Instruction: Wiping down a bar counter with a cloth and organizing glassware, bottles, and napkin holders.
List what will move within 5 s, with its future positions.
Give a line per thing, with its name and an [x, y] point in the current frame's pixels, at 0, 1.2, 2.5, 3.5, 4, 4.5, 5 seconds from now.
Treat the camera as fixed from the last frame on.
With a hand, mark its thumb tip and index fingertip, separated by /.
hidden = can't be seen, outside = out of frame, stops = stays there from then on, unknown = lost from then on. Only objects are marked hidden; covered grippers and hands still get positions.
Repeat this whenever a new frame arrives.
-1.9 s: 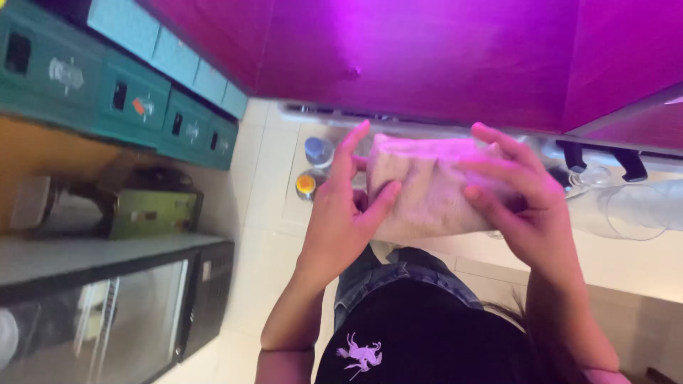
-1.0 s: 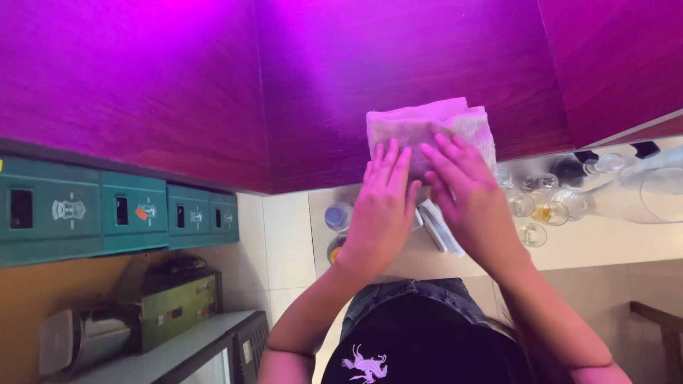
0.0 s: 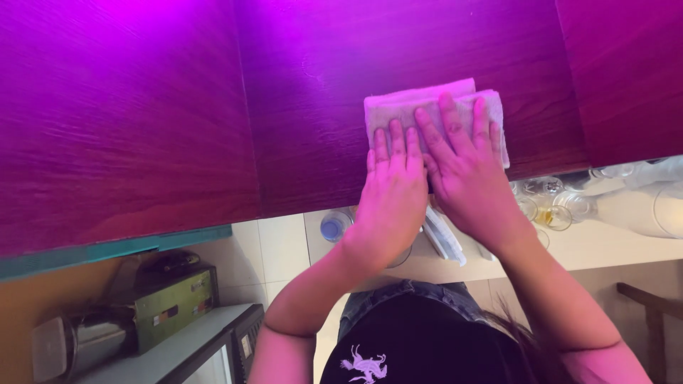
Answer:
folded pale cloth: [435, 128] [437, 82] [468, 124] [454, 32] [456, 31] outside outside
left hand: [423, 181]/[409, 131] [416, 136]/[410, 92] [451, 175]/[452, 121] [449, 80]/[441, 28] [437, 75]/[439, 42] outside [432, 12]/outside
right hand: [424, 159]/[419, 112] [427, 120]/[427, 68] [482, 152]/[468, 108] [465, 58]/[454, 16] [478, 56]/[461, 18] outside outside

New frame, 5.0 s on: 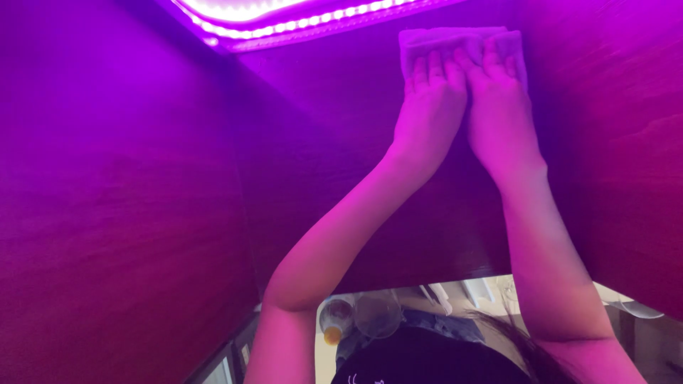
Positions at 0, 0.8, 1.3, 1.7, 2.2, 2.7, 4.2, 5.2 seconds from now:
folded pale cloth: [462, 59] [412, 230] [366, 252] [361, 252] [360, 247] [356, 248] [302, 62] [357, 226]
left hand: [441, 92]/[445, 48] [398, 265]/[394, 233] [349, 290]/[345, 255] [346, 292]/[340, 257] [345, 288]/[339, 253] [335, 293]/[335, 252] [304, 110]/[300, 103] [350, 260]/[338, 228]
right hand: [476, 85]/[461, 49] [439, 271]/[406, 230] [392, 291]/[357, 258] [386, 293]/[351, 258] [384, 288]/[350, 253] [380, 289]/[346, 253] [327, 131]/[302, 103] [381, 261]/[347, 231]

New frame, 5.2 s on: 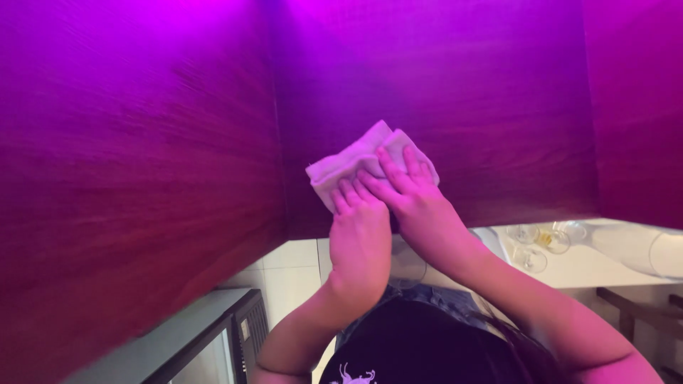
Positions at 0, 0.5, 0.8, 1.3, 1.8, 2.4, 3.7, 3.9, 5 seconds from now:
folded pale cloth: [371, 169] [476, 210] [526, 225] [539, 304] outside outside [624, 352] [647, 325] [617, 372]
left hand: [363, 202]/[353, 171] [443, 226]/[437, 192] [477, 228]/[476, 193] [483, 272]/[488, 238] [477, 343]/[480, 326] outside [559, 329]/[572, 316] [569, 307]/[582, 297] [550, 316]/[482, 276]
right hand: [393, 204]/[363, 172] [463, 234]/[451, 198] [501, 237]/[490, 201] [521, 280]/[505, 246] [527, 363]/[505, 334] outside [600, 342]/[594, 326] [616, 319]/[609, 303] [501, 302]/[526, 259]

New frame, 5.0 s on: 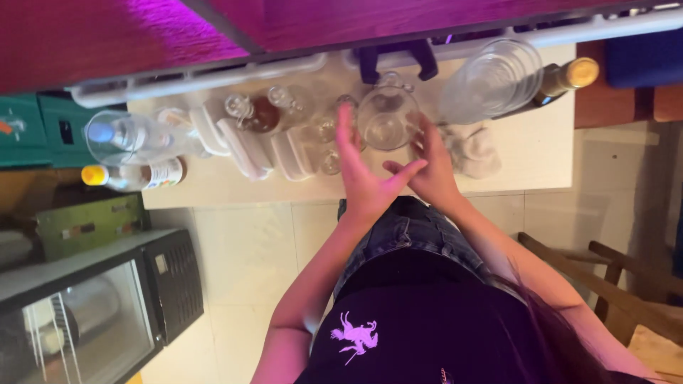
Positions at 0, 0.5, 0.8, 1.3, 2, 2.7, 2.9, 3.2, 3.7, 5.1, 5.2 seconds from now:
tall clear beer glass: [386, 117] [381, 133] [389, 141] [381, 196] [109, 321] hidden hidden hidden hidden hidden hidden
left hand: [422, 162]/[343, 109] [407, 154]/[354, 109] [413, 163]/[362, 114] [415, 226]/[352, 150] [346, 322]/[127, 178] [244, 131]/outside [267, 24]/outside outside outside outside outside
right hand: [384, 167]/[418, 114] [371, 160]/[393, 115] [379, 164]/[395, 126] [379, 207]/[396, 159] [294, 241]/[295, 155] [152, 33]/outside outside outside outside outside outside

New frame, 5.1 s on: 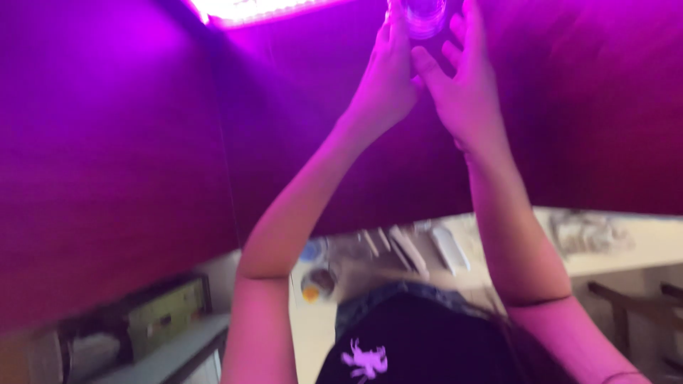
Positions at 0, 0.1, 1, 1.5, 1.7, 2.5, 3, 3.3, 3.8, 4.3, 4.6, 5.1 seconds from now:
tall clear beer glass: [338, 373] [338, 373] [338, 373] [338, 373] [349, 325] [386, 351] outside hidden [547, 343] [501, 52] outside outside
left hand: [423, 70]/outside [410, 104]/[399, 28] [338, 317]/[335, 301] [368, 299]/[324, 276] [384, 285]/[329, 253] [401, 349]/[353, 296] outside/[404, 355] outside/[401, 344] [460, 315]/[393, 194] [452, 145]/[411, 37] [435, 81]/outside [395, 7]/outside
right hand: [418, 56]/outside [415, 101]/[481, 34] [421, 325]/[412, 301] [377, 282]/[399, 230] [357, 272]/[375, 227] [372, 306]/[393, 258] [420, 373]/[458, 290] [433, 372]/[480, 254] [417, 271]/[472, 149] [420, 136]/[483, 39] [414, 82]/outside [355, 12]/outside

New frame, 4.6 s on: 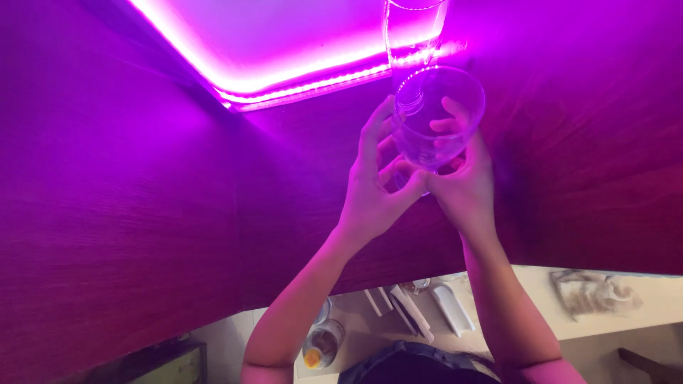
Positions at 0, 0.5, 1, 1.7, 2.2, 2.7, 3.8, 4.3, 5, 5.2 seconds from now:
tall clear beer glass: [432, 126] [385, 83] [362, 45] [361, 90] stops
bottle with yellow cap: [321, 345] [321, 345] [321, 345] [321, 345] [321, 345] [321, 345] [320, 325] outside [388, 317] [378, 285]
left hand: [423, 176]/[386, 101] [390, 121]/[338, 54] [368, 76]/[307, 18] [381, 111]/[327, 65] [388, 335]/[354, 293] [335, 382]/[328, 375] [338, 338]/[302, 320] outside/[312, 377] [416, 365]/[358, 299] [407, 332]/[352, 267]
right hand: [409, 172]/[447, 102] [360, 121]/[396, 61] [342, 77]/[373, 20] [350, 121]/[399, 64] [382, 320]/[411, 251] outside/[404, 335] [332, 342]/[328, 309] outside/[341, 367] [385, 353]/[399, 303] [378, 323]/[386, 278]

